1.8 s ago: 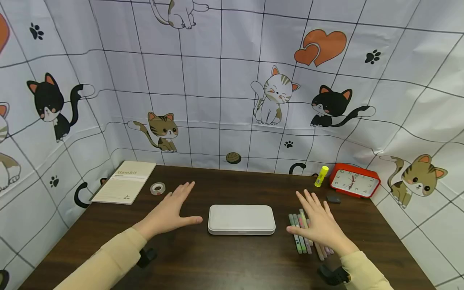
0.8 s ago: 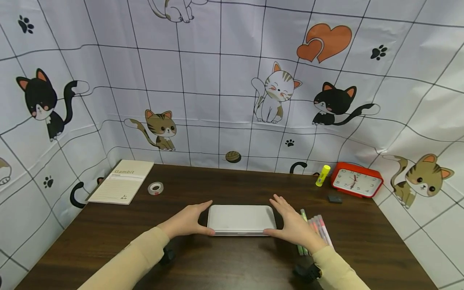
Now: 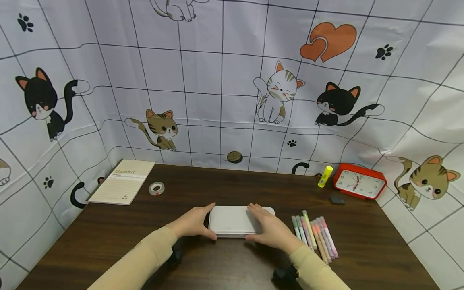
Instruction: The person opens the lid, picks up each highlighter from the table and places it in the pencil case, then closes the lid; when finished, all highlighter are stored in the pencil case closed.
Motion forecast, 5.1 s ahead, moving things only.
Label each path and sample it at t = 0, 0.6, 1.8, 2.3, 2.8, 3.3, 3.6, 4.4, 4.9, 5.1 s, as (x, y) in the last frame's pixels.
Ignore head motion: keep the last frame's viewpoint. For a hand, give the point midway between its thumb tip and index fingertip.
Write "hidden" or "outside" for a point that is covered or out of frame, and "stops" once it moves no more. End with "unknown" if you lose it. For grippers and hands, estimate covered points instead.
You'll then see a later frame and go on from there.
right hand: (244, 221) (239, 221) (240, 224) (240, 226) (239, 225) (240, 223) (242, 222) (253, 218) (264, 214) (269, 212)

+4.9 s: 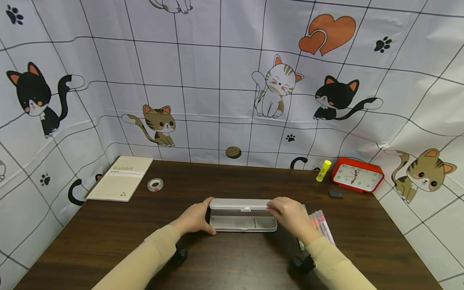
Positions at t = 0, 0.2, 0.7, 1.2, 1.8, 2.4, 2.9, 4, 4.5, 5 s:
white pencil case with hinged lid: (243, 215) (243, 215) (244, 214) (244, 208) (243, 205) stops
right hand: (263, 209) (268, 207) (270, 198) (273, 187) (270, 180) (270, 178) (270, 179) (294, 193) (311, 209) (323, 222)

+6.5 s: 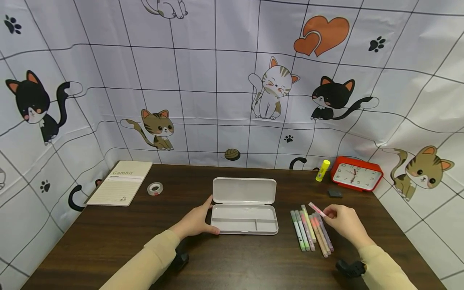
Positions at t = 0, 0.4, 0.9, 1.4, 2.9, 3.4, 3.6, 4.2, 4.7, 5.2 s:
pink highlighter: (325, 216) (312, 210) (292, 210) (268, 210) (253, 212) stops
right hand: (320, 216) (307, 210) (286, 210) (264, 210) (266, 204) (283, 207) (293, 209) (315, 218) (320, 223) (327, 225)

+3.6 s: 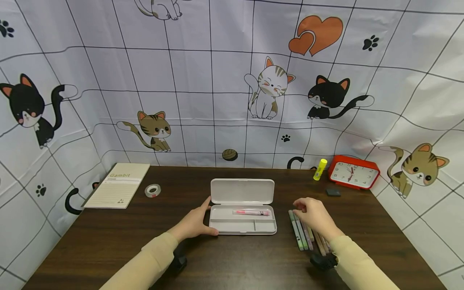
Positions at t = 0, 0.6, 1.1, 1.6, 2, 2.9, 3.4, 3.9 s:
purple highlighter: (324, 232) (324, 232) (324, 229) (330, 228) (332, 225) (310, 213) (293, 211) (276, 210)
right hand: (290, 209) (313, 217) (318, 222) (325, 224) (326, 222) (304, 213) (287, 210) (272, 211)

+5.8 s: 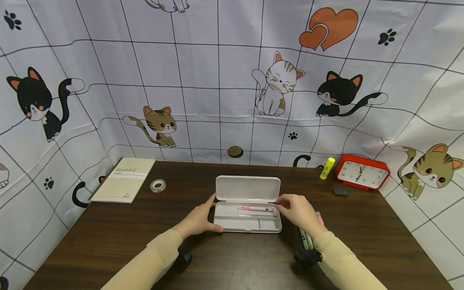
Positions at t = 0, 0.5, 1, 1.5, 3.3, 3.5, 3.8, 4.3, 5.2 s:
orange highlighter: (327, 235) (327, 235) (327, 235) (327, 235) (320, 219) (310, 214) (298, 210) (278, 208) (257, 211)
right hand: (274, 205) (294, 211) (314, 218) (320, 225) (313, 219) (303, 215) (291, 210) (272, 209) (253, 208)

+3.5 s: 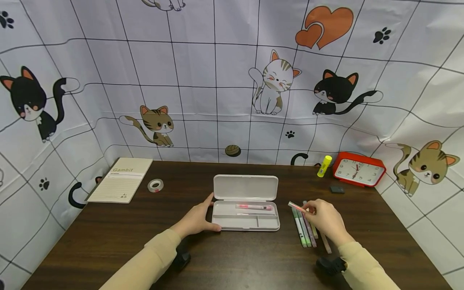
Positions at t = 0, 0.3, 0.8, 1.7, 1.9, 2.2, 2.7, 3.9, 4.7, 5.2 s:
orange highlighter: (307, 212) (295, 208) (275, 207) (254, 210) stops
orange highlighter: (324, 238) (324, 238) (324, 238) (324, 238) (324, 238) (324, 238) (324, 238) (324, 238) (329, 231) (324, 220)
right hand: (301, 213) (289, 208) (270, 207) (251, 206) (254, 206) (262, 205) (279, 209) (315, 222) (321, 226) (317, 219)

